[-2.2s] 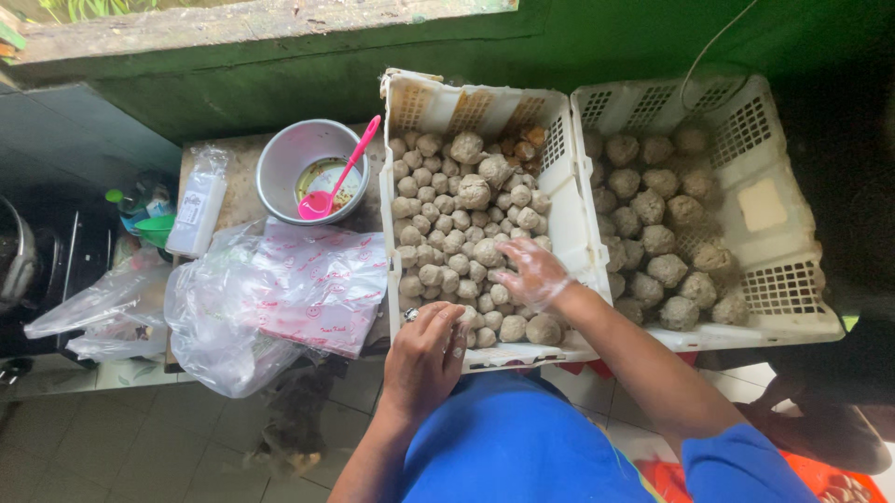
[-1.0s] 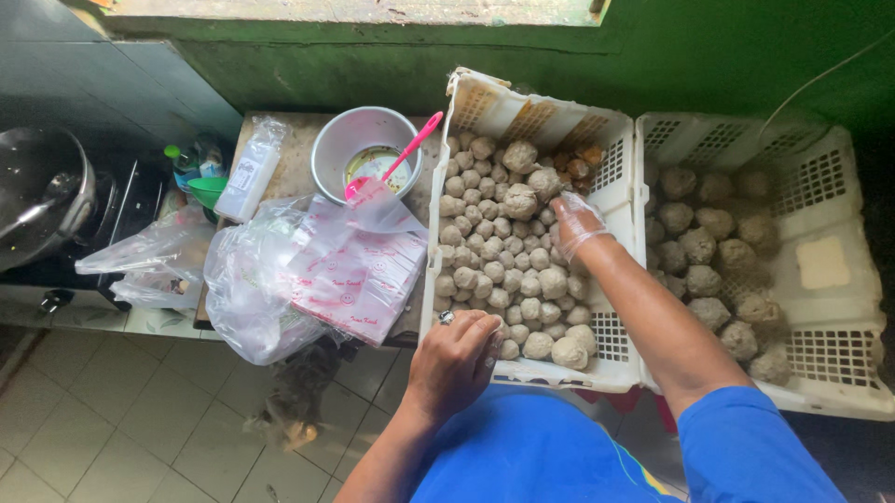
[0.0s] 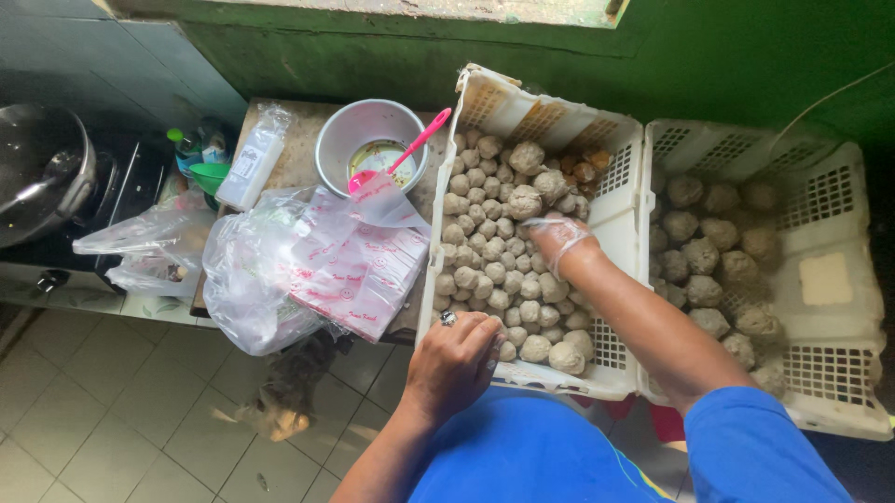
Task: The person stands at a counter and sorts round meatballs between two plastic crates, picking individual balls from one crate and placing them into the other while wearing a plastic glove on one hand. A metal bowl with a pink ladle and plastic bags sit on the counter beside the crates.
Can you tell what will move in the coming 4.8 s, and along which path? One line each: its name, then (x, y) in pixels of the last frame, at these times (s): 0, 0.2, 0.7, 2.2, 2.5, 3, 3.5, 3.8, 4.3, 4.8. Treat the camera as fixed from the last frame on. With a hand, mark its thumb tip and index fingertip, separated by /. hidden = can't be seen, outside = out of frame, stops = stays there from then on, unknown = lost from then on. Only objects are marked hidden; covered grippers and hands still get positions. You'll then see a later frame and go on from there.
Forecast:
small grey meatball: hidden hidden hidden (508, 256) (523, 267) (504, 163) (498, 169) stops
right hand: (550, 243)/(540, 240) (545, 239)/(533, 231) (513, 189)/(518, 169) (521, 278)/(508, 240) (505, 255)/(500, 243) (508, 161)/(516, 147) (585, 228)/(586, 211) (560, 258)/(559, 234) (549, 257)/(554, 237) (526, 254)/(537, 236)

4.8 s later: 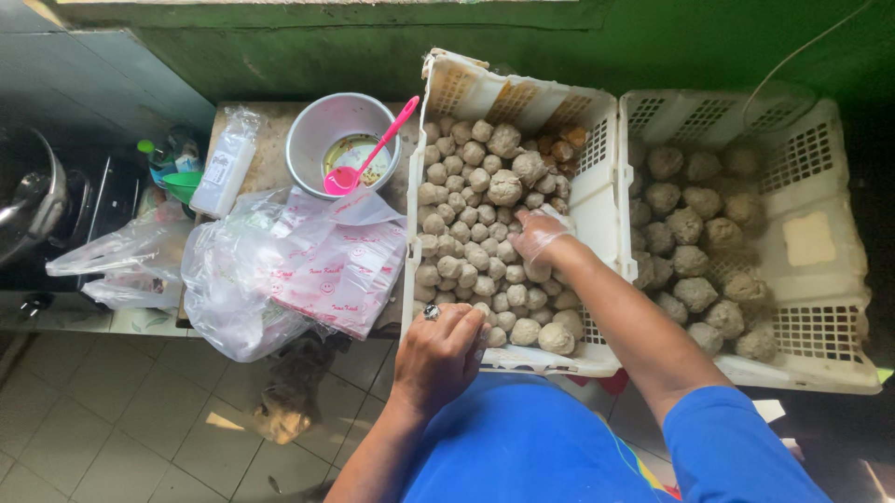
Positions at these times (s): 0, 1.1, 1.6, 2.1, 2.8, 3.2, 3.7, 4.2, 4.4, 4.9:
left hand: (485, 331)/(481, 313) (480, 332)/(475, 318) (486, 327)/(479, 317) (478, 335)/(470, 328) (473, 341)/(473, 321) stops
right hand: (507, 237)/(518, 217) (503, 180)/(504, 162) (536, 233)/(533, 231) (542, 256)/(534, 244) (555, 224)/(555, 199) (550, 227)/(538, 219) (543, 239)/(540, 231) (547, 207)/(535, 193) (536, 200)/(537, 197) (548, 231)/(542, 223)

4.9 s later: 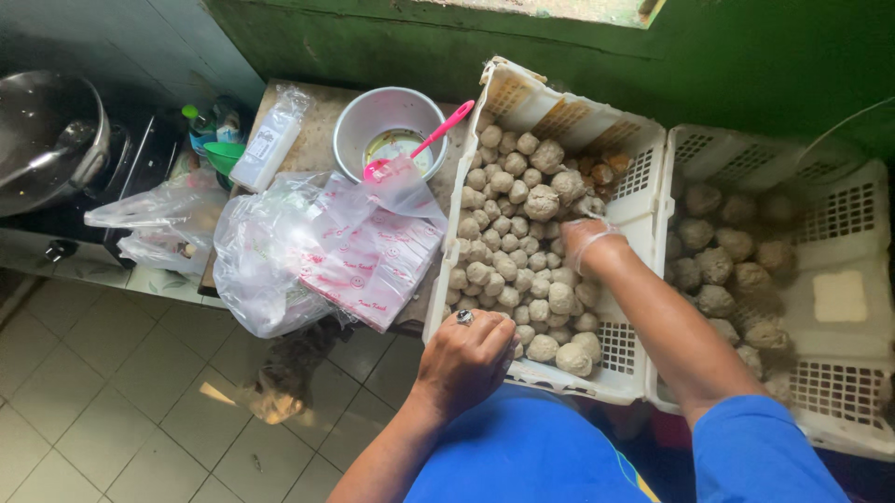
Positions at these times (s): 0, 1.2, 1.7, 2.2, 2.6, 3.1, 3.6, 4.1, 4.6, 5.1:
right hand: (576, 253)/(571, 244) (563, 241)/(568, 221) (555, 249)/(552, 243) (556, 264)/(540, 246) (539, 197)/(546, 164) (546, 267)/(565, 243) (526, 247)/(539, 222) (546, 313)/(546, 283) (566, 267)/(569, 242) (613, 300)/(613, 280)

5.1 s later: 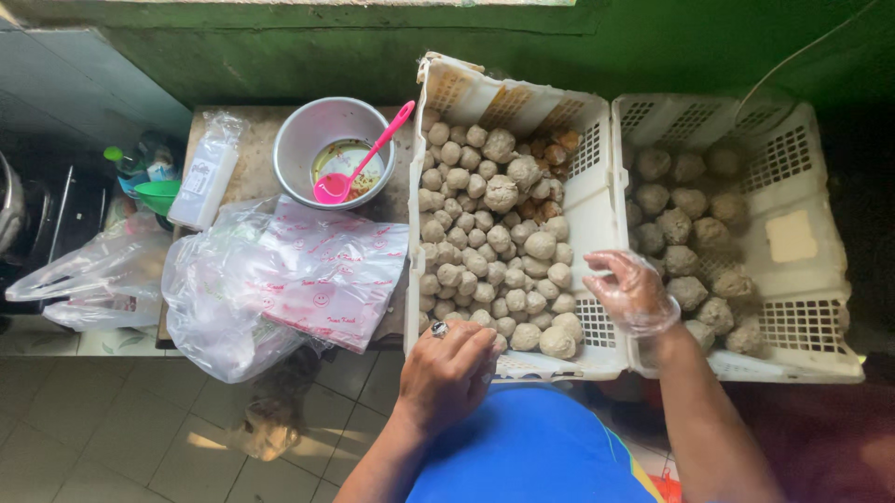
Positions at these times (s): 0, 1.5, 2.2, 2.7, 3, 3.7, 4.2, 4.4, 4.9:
large pale meatball: (558, 342) (558, 342) (558, 342) (558, 342) (565, 314) (579, 255) (592, 255) stops
left hand: (495, 352)/(492, 335) (465, 323)/(465, 317) (460, 336)/(462, 328) (455, 337)/(454, 328) (457, 334)/(457, 325) (458, 333)/(462, 324) (490, 347)/(458, 297) (474, 361)/(456, 306) (461, 351)/(467, 317)
right hand: (586, 278)/(583, 258) (588, 335)/(564, 327) (565, 347)/(550, 324) (579, 310)/(568, 293) (574, 336)/(574, 333) (587, 247)/(584, 264) (553, 345)/(540, 339) (549, 340)/(539, 336) (543, 345)/(535, 343)

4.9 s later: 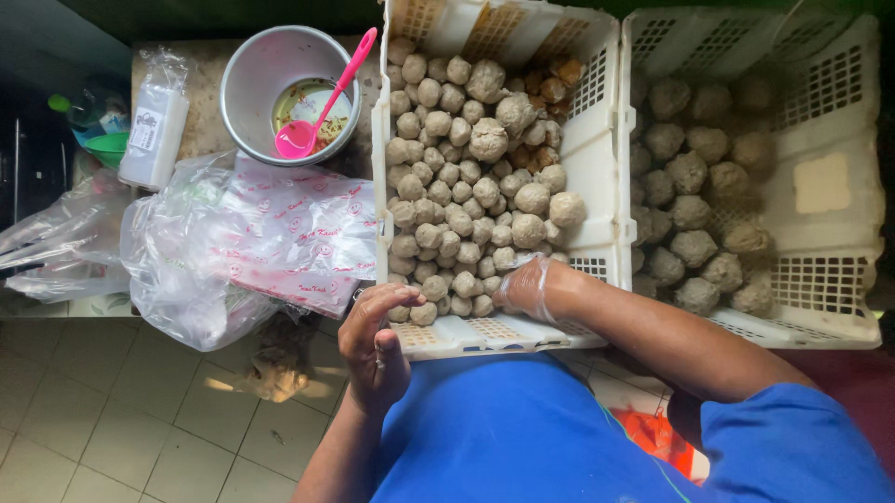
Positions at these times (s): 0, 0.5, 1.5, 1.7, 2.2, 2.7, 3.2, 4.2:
medium grey meatball: hidden (539, 157) (523, 175) stops
left hand: (390, 333)/(408, 291) (393, 318)/(413, 292) (388, 320)/(411, 297) (386, 321)/(408, 296) (390, 321)/(410, 300) (396, 319)/(414, 296) (395, 312)/(412, 293) (387, 310)/(411, 290)
right hand: (513, 306)/(506, 304) (534, 178)/(528, 140) (469, 301)/(454, 285) (459, 292)/(460, 295) (517, 258)/(518, 251) (540, 306)/(526, 283) (492, 198)/(481, 192) (455, 271)/(447, 245)

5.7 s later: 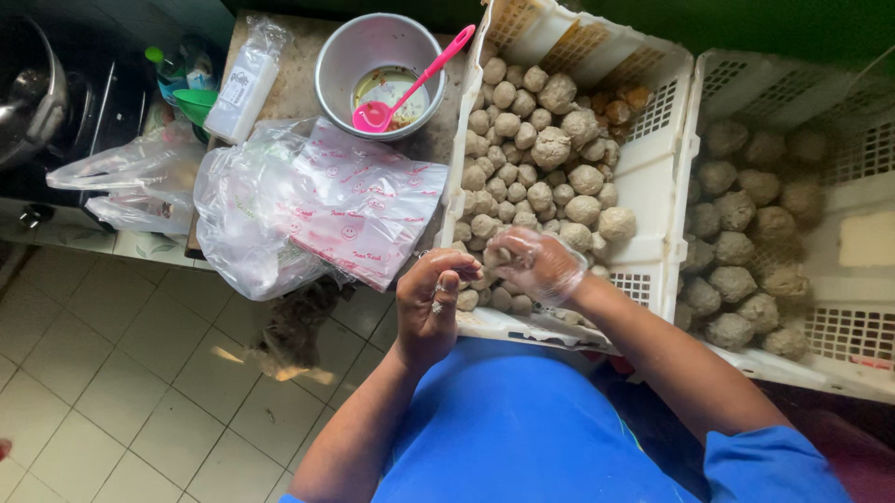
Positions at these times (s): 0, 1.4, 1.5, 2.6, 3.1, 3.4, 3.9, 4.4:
right hand: (500, 267)/(493, 248) (481, 302)/(469, 283) (494, 303)/(480, 283) (540, 240)/(537, 224) (537, 270)/(521, 251) (510, 257)/(511, 236) (521, 149)/(527, 125) (510, 228)/(506, 217)

